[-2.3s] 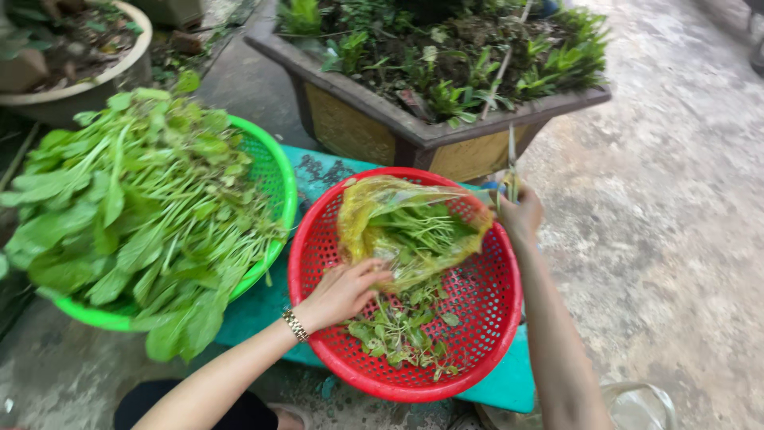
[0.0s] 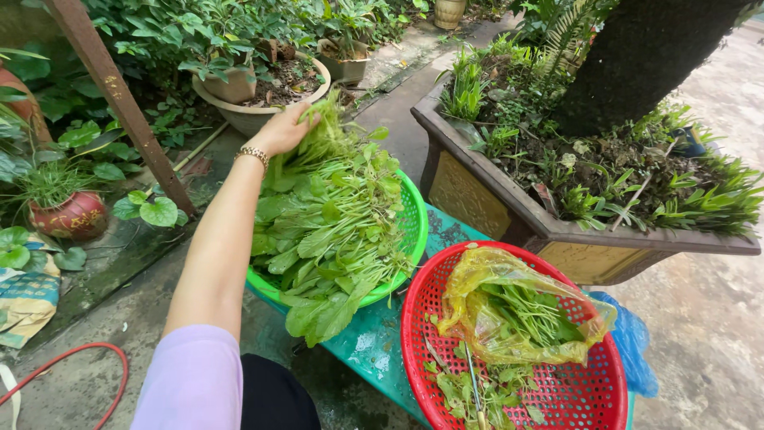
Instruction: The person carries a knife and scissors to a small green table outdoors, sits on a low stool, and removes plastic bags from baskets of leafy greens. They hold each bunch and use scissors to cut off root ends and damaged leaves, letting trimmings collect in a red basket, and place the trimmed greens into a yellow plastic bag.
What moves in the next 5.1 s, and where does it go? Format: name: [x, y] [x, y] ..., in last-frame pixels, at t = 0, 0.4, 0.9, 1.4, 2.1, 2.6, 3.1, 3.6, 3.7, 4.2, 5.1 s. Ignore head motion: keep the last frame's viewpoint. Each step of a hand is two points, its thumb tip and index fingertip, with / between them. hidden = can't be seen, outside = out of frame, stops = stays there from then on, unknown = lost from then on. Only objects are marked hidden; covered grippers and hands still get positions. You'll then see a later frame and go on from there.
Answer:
gold-handled scissors: [480, 408] [473, 409] [467, 420] [467, 422] outside outside outside outside outside outside outside
bunch of leafy greens: [314, 140] [335, 140] [328, 163] [327, 162] [444, 316] [459, 394] [449, 379] [443, 398] [438, 402] [428, 387] [428, 375]
left hand: [326, 114]/[322, 107] [352, 120]/[347, 112] [340, 215]/[344, 139] [331, 184]/[327, 156] [452, 330]/[463, 313] [460, 415]/[470, 383] [444, 406]/[459, 367] outside/[457, 415] outside/[451, 425] [424, 417]/[448, 392] [445, 375]/[463, 394]
right hand: [461, 414]/[464, 404] [456, 410]/[462, 398] [454, 419]/[463, 402] [452, 421]/[463, 399] outside outside outside outside outside outside outside

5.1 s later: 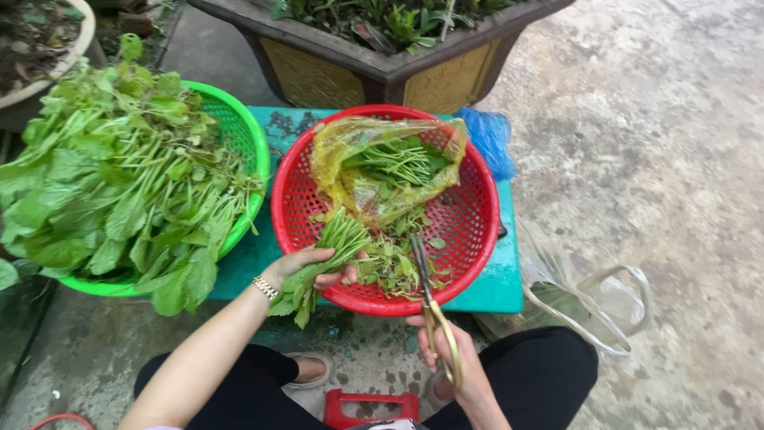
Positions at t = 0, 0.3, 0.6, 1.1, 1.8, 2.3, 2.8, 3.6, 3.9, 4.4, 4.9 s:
gold-handled scissors: [430, 303] [431, 305] [431, 308] [430, 302] [445, 238] [479, 219] [464, 229] [419, 322] [433, 313] [448, 305] [446, 306]
bunch of leafy greens: [322, 260] [337, 252] [341, 240] [343, 249] [339, 246] [316, 229] [337, 240] [347, 257] [347, 251] [399, 168] [389, 165]
left hand: [336, 252]/[365, 256] [351, 264]/[365, 236] [343, 244]/[355, 237] [341, 256]/[353, 249] [334, 252]/[347, 231] [344, 230]/[343, 206] [363, 244]/[361, 220] [369, 266]/[373, 246] [372, 255]/[371, 232] [407, 196]/[422, 142] [377, 140]/[387, 121]
right hand: [437, 331]/[410, 321] [435, 334]/[414, 318] [430, 339]/[415, 321] [439, 324]/[413, 327] [414, 254]/[429, 251] [431, 252]/[445, 246] [437, 252]/[445, 250] [423, 341]/[408, 345] [439, 331]/[421, 348] [451, 323]/[430, 332] [447, 322]/[428, 330]

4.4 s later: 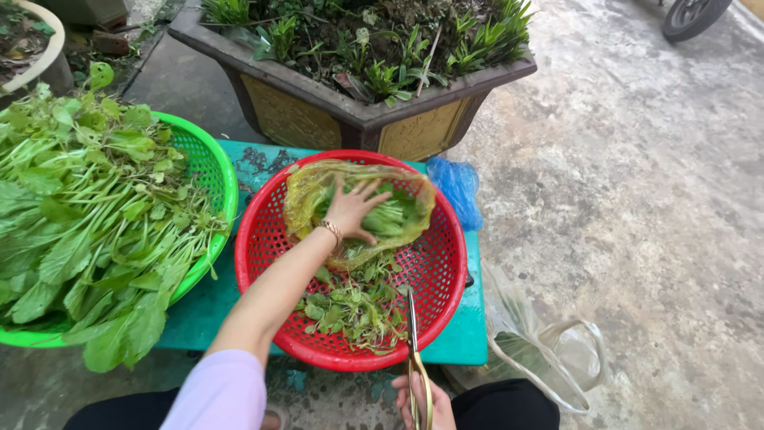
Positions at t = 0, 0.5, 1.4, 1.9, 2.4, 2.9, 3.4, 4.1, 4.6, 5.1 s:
gold-handled scissors: [413, 352] [411, 353] [392, 286] [382, 292] [379, 298] [377, 304] [393, 295] [408, 261] [404, 265] [398, 269]
bunch of leafy greens: hidden hidden [34, 145] [30, 157] [38, 149] [21, 120] [195, 163] [362, 315] [356, 319] [353, 327]
left hand: [376, 239]/[393, 187] [350, 183]/[360, 165] [33, 156]/[12, 142] [69, 163]/[39, 145] [57, 175]/[36, 146] [41, 129]/[26, 102] [192, 168]/[218, 157] [369, 332]/[377, 282] [359, 292]/[362, 280] [354, 300]/[359, 287]
right hand: [416, 372]/[394, 381] [411, 372]/[392, 379] [399, 297]/[367, 306] [389, 297]/[381, 278] [381, 299]/[373, 287] [375, 299]/[366, 292] [387, 311]/[375, 308] [391, 287]/[390, 289] [386, 289]/[389, 288] [382, 292]/[383, 290]

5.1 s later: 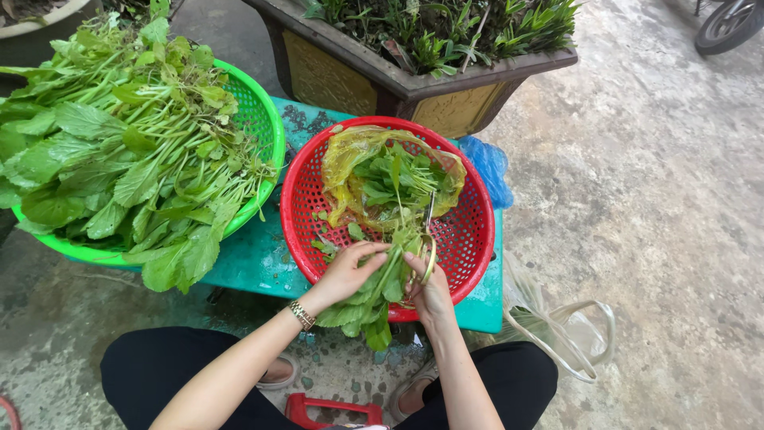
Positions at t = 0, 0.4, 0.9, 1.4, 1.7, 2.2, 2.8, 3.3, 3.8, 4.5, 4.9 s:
gold-handled scissors: [426, 235] [429, 231] [427, 234] [426, 229] [433, 232] [440, 235] [413, 307] [411, 309] [409, 316] [416, 320] [436, 312]
bunch of leafy greens: [378, 284] [381, 277] [378, 284] [373, 276] [349, 271] [341, 267] [346, 244] [351, 262] [370, 275] [361, 272] [347, 257]
left hand: [384, 258]/[389, 247] [382, 259]/[381, 254] [378, 268]/[382, 265] [393, 290]/[394, 276] [366, 280]/[369, 276] [363, 265]/[366, 261] [360, 258]/[355, 240] [366, 279]/[371, 253] [376, 297]/[376, 273] [365, 295]/[368, 260] [343, 256]/[363, 231]
right hand: [409, 255]/[409, 254] [411, 259]/[410, 251] [410, 262]/[403, 254] [396, 255]/[401, 245] [413, 249]/[408, 256] [421, 257]/[418, 261] [413, 340]/[408, 310] [399, 339]/[404, 306] [409, 341]/[397, 320] [420, 334]/[404, 351] [438, 332]/[414, 326]

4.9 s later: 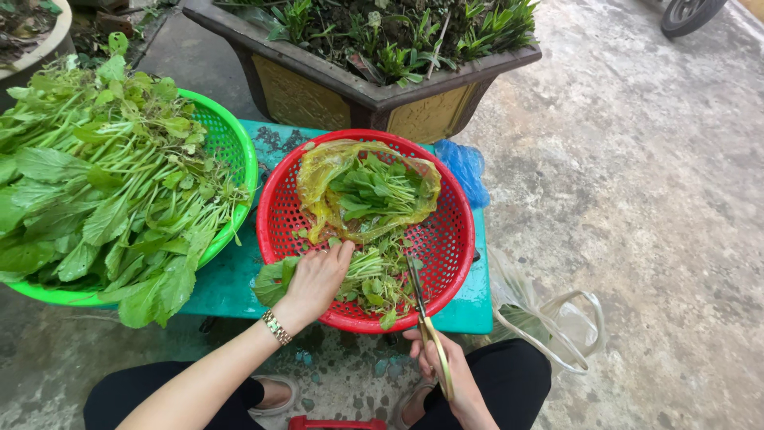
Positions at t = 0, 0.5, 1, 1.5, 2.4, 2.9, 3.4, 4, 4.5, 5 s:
gold-handled scissors: [425, 319] [423, 307] [413, 231] [420, 245] [403, 226] [432, 241] [443, 250] [446, 285] [429, 287] [399, 267]
bunch of leafy greens: [331, 272] [322, 277] [343, 296] [329, 288] [333, 292] [327, 283] [303, 230] [371, 187] stops
left hand: [328, 271]/[344, 245] [331, 287]/[338, 263] [365, 307]/[377, 296] [342, 293]/[364, 274] [342, 254]/[368, 287] [343, 243]/[367, 267] [320, 201]/[330, 200] [403, 218]/[396, 162] [334, 175]/[334, 158] [71, 154]/[71, 144]
right hand: [428, 339]/[405, 334] [433, 321]/[398, 333] [392, 265]/[396, 256] [405, 275]/[410, 265] [374, 264]/[384, 250] [403, 270]/[411, 259] [416, 278]/[422, 269] [423, 312]/[426, 302] [416, 318]/[413, 306] [399, 296]/[393, 288]

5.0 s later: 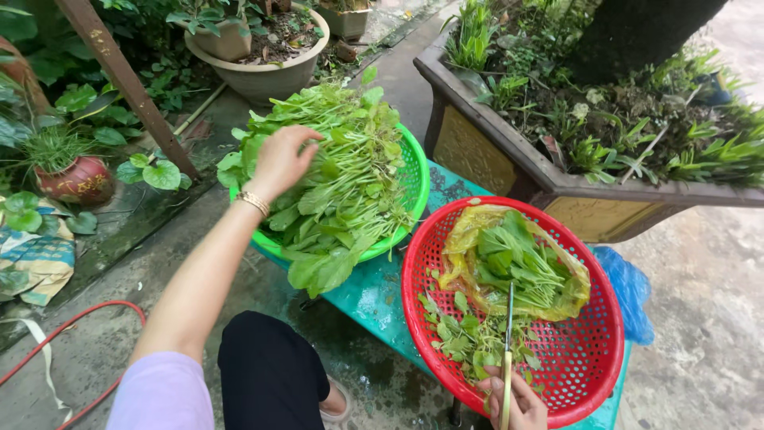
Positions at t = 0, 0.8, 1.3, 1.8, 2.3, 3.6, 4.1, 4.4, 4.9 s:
gold-handled scissors: [507, 352] [496, 364] [496, 367] [499, 371] [494, 384] [488, 413] [509, 428] [475, 426] [489, 415]
bunch of leafy greens: [338, 203] [338, 203] [341, 205] [337, 185] [390, 230] [432, 358] [436, 324] stops
left hand: [315, 145]/[318, 138] [346, 197]/[337, 177] [363, 217]/[345, 179] [346, 180]/[341, 166] [399, 223]/[418, 215] [445, 376]/[450, 382] [436, 331]/[449, 316] [441, 319]/[448, 315] [449, 345]/[444, 317]
right hand: [496, 382]/[491, 370] [482, 391]/[480, 381] [480, 395]/[479, 383] [482, 401]/[482, 387] [490, 421]/[478, 387] outside/[472, 419] outside outside outside/[464, 427]

